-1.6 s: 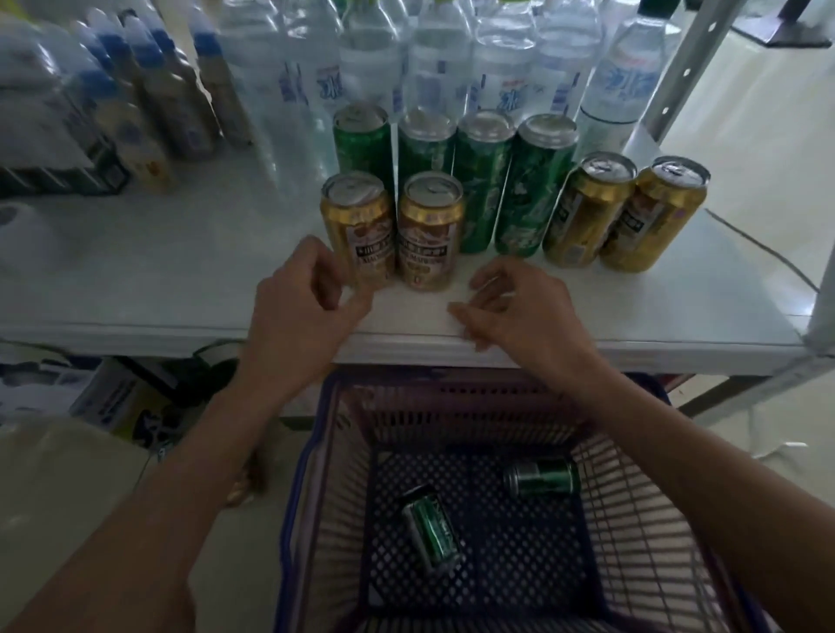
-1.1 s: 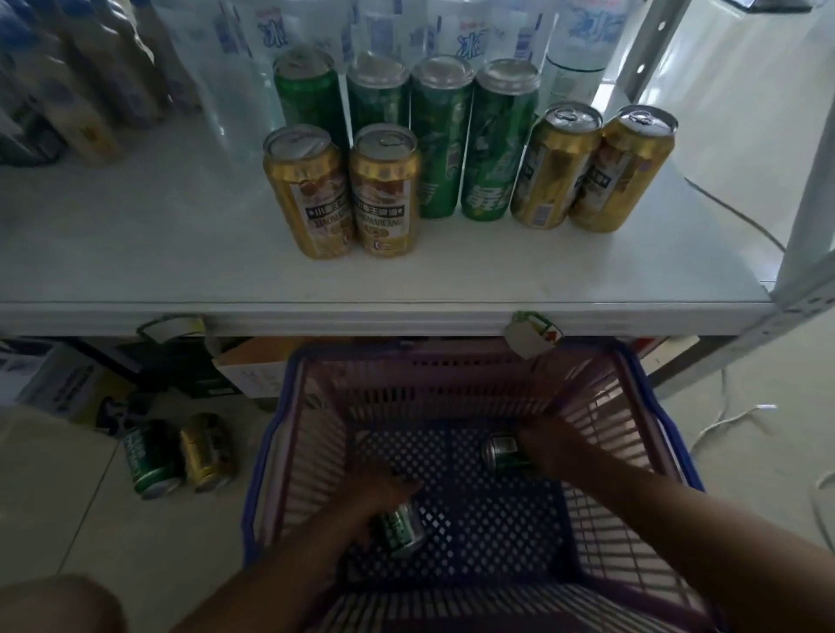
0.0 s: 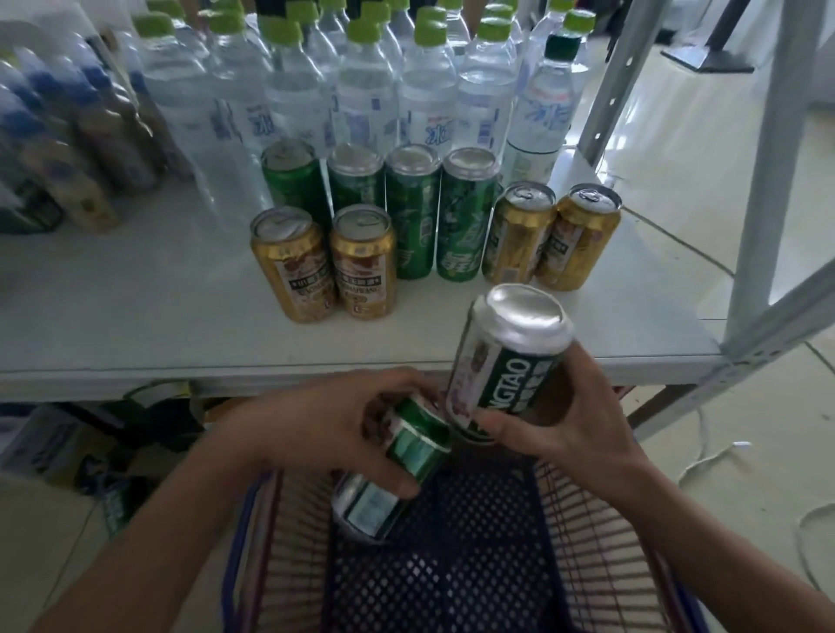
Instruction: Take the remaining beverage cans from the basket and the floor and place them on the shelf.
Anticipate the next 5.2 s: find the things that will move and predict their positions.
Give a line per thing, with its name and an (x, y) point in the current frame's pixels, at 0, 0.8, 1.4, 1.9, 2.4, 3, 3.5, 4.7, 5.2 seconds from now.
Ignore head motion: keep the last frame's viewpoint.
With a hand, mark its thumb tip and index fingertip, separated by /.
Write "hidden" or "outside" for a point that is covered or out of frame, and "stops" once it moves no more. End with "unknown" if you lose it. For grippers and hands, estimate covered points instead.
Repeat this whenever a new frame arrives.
green Tsingtao beer can: (393, 470) (427, 295) (420, 277) (425, 267) (421, 259) stops
green Tsingtao beer can: (506, 364) (522, 290) (484, 272) (488, 263) (483, 262) (484, 262) (480, 253) stops
green Tsingtao beer can: (120, 502) (120, 502) (120, 502) (120, 502) (120, 502) (120, 502) (120, 502) (127, 517) (116, 521)
gold beverage can: (185, 506) (185, 506) (185, 506) (185, 506) (185, 506) (185, 506) (185, 506) (174, 503) (152, 481)
left hand: (420, 483)/(453, 393) (465, 318)/(411, 243) (433, 324)/(400, 326) (424, 321)/(419, 316) (433, 330)/(429, 308) (400, 343)/(407, 337) (194, 449)/(175, 447) (139, 506)/(125, 501) (139, 503)/(120, 509)
right hand: (480, 412)/(506, 311) (486, 299)/(547, 230) (463, 322)/(497, 274) (469, 309)/(508, 278) (468, 308)/(501, 265) (464, 311)/(518, 287) (290, 408)/(308, 411) (165, 540)/(159, 511) (141, 507)/(144, 506)

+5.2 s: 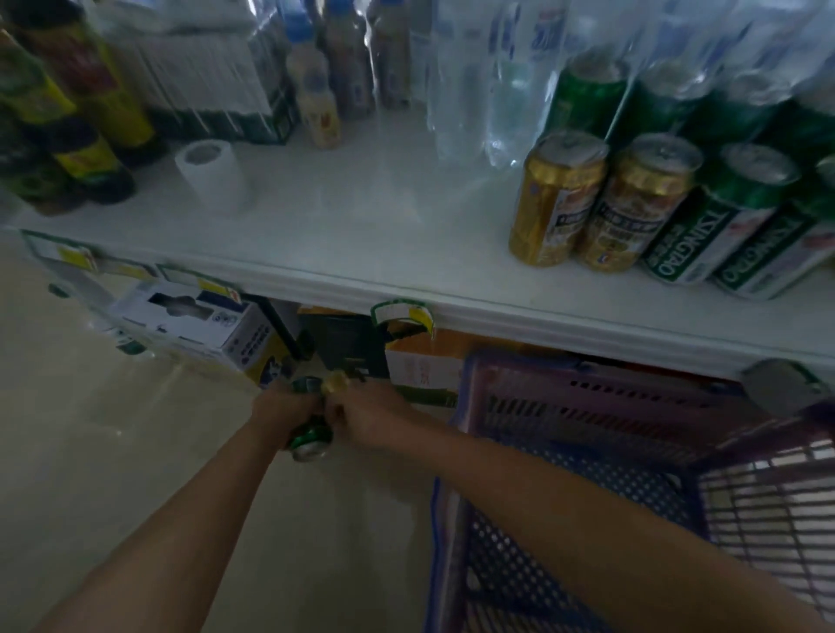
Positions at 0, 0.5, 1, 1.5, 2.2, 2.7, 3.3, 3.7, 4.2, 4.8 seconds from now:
green Tsingtao beer can: (308, 419) (406, 391) outside outside outside outside hidden hidden hidden outside
gold beverage can: (339, 392) (629, 325) outside outside outside outside outside outside outside outside
left hand: (321, 408)/(304, 409) (409, 394)/(390, 357) (818, 351)/(821, 231) outside outside outside outside outside outside (811, 211)/(816, 137)
right hand: (339, 413)/(335, 413) (656, 407)/(669, 250) outside outside outside outside outside outside outside outside

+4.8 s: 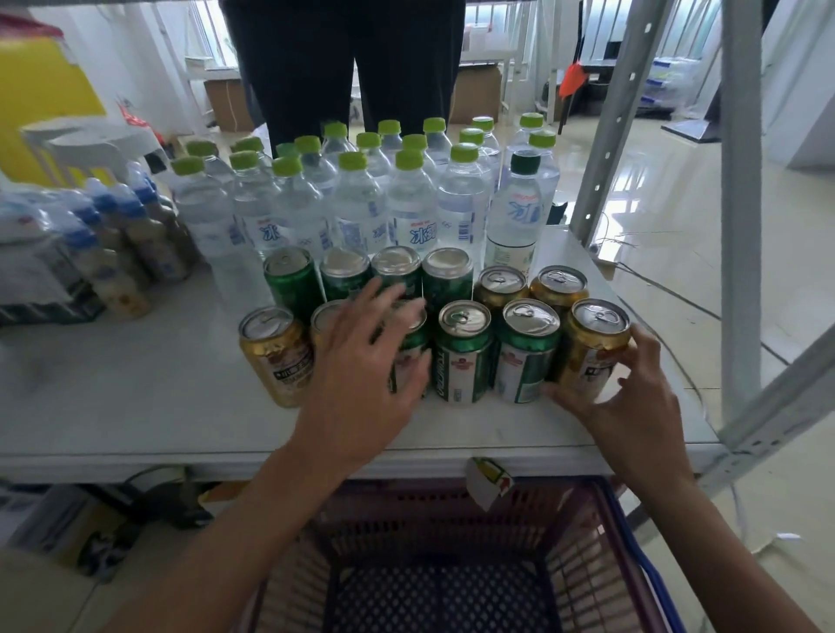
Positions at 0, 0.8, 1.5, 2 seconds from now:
left hand: (425, 351)/(419, 299) (400, 361)/(394, 312) (368, 363)/(355, 310) (347, 353)/(312, 306)
right hand: (540, 391)/(609, 329) (459, 364)/(456, 317) (514, 364)/(499, 312) (578, 324)/(581, 307)

